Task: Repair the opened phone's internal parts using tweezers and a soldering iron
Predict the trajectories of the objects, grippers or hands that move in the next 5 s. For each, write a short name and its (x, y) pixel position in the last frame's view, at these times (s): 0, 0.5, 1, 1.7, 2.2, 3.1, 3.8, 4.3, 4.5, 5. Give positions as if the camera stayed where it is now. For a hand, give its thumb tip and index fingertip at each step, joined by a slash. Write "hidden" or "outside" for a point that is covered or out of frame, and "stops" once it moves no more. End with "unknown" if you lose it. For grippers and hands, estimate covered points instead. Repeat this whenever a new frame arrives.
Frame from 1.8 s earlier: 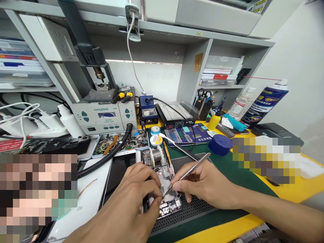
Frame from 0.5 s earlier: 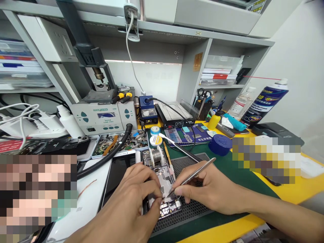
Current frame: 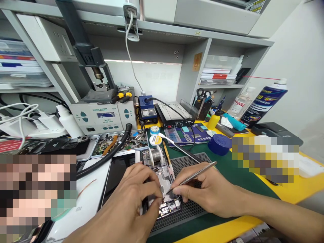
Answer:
perforated straight metal tweezers: (190, 178) (196, 178) (196, 178) (200, 176) (207, 171) (178, 157) (184, 169) stops
white spool of solder wire: (156, 156) (156, 156) (156, 156) (156, 156) (156, 156) (157, 157) (146, 150) (134, 143) (138, 146) (140, 145)
left hand: (157, 196)/(161, 209) (155, 195)/(159, 207) (156, 196)/(161, 207) (153, 195)/(163, 198) (153, 187)/(163, 189) (151, 162)/(153, 149) unknown
right hand: (170, 195)/(172, 195) (176, 186)/(172, 189) (176, 188)/(172, 193) (178, 185)/(175, 189) (181, 175)/(176, 178) (182, 174)/(209, 174) (161, 159)/(155, 148) (136, 146)/(142, 156) (138, 159)/(148, 161) (139, 161)/(151, 165)

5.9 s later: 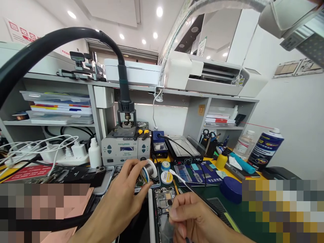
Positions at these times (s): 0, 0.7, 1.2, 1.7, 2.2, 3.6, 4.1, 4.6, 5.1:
white spool of solder wire: (148, 171) (151, 178) (158, 195) (164, 209) (165, 211) hidden hidden hidden (170, 217)
left hand: (147, 177)/(150, 163) (147, 182)/(156, 167) (161, 198)/(164, 175) (159, 213)/(175, 194) (158, 217)/(176, 199) unknown
right hand: (170, 214)/(173, 220) (182, 208)/(192, 218) (191, 183)/(198, 200) (193, 178)/(194, 186) (195, 163)/(184, 175) (187, 176)/(191, 185) (188, 175)/(192, 183) (189, 175)/(193, 182) (188, 173)/(191, 179)

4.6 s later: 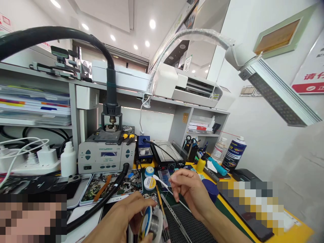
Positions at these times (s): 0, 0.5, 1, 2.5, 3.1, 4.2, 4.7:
white spool of solder wire: hidden (151, 222) (151, 224) (153, 232) (156, 216) (148, 196) (149, 198)
right hand: (170, 178)/(174, 185) (170, 176)/(172, 182) (172, 169)/(170, 180) (162, 196)/(157, 197) (157, 207)/(151, 215) (149, 217)/(157, 230) (149, 218)/(153, 231)

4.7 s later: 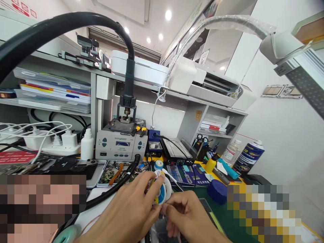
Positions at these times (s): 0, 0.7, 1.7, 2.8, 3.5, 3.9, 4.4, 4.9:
white spool of solder wire: (161, 190) hidden (160, 191) (150, 185) (155, 194) (156, 193) (157, 192) (162, 195)
right hand: (161, 208)/(163, 221) (165, 197)/(163, 210) (161, 206)/(160, 175) (173, 181)/(169, 167) (171, 183)/(167, 174) (171, 181)/(167, 175) (167, 175)/(168, 175) (168, 175)/(170, 176)

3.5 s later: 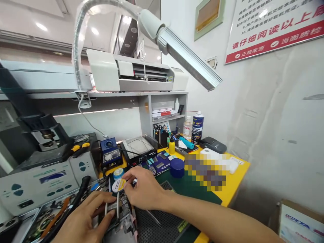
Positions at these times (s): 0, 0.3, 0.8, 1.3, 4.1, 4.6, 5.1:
perforated straight metal tweezers: (151, 215) (151, 215) (151, 215) (151, 215) (151, 215) (151, 204) (132, 181)
right hand: (126, 187)/(120, 181) (125, 186)/(119, 182) (119, 183)/(123, 180) (119, 182)/(123, 182) (160, 119)/(163, 122) (144, 213)/(152, 212) (121, 204)/(140, 192)

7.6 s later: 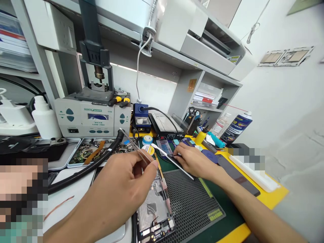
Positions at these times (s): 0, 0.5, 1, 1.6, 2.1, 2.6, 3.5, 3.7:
perforated straight metal tweezers: (140, 151) (134, 145) (135, 146) (146, 169) (151, 180) (153, 185) (160, 188) (161, 188)
curved-tip metal tweezers: hidden hidden hidden (205, 168) (193, 156) (211, 189) (210, 194) (210, 194)
left hand: (160, 163)/(151, 181) (157, 157)/(148, 174) (156, 158)/(147, 176) (164, 184)/(164, 196) (167, 207)/(164, 212) (159, 206)/(162, 219) (162, 207)/(167, 210) (163, 210)/(168, 214)
right hand: (177, 157)/(174, 157) (179, 156)/(175, 156) (183, 155)/(179, 153) (195, 141)/(193, 133) (184, 160)/(177, 162) (186, 206)/(182, 216) (181, 210)/(180, 220) (181, 211)/(182, 222)

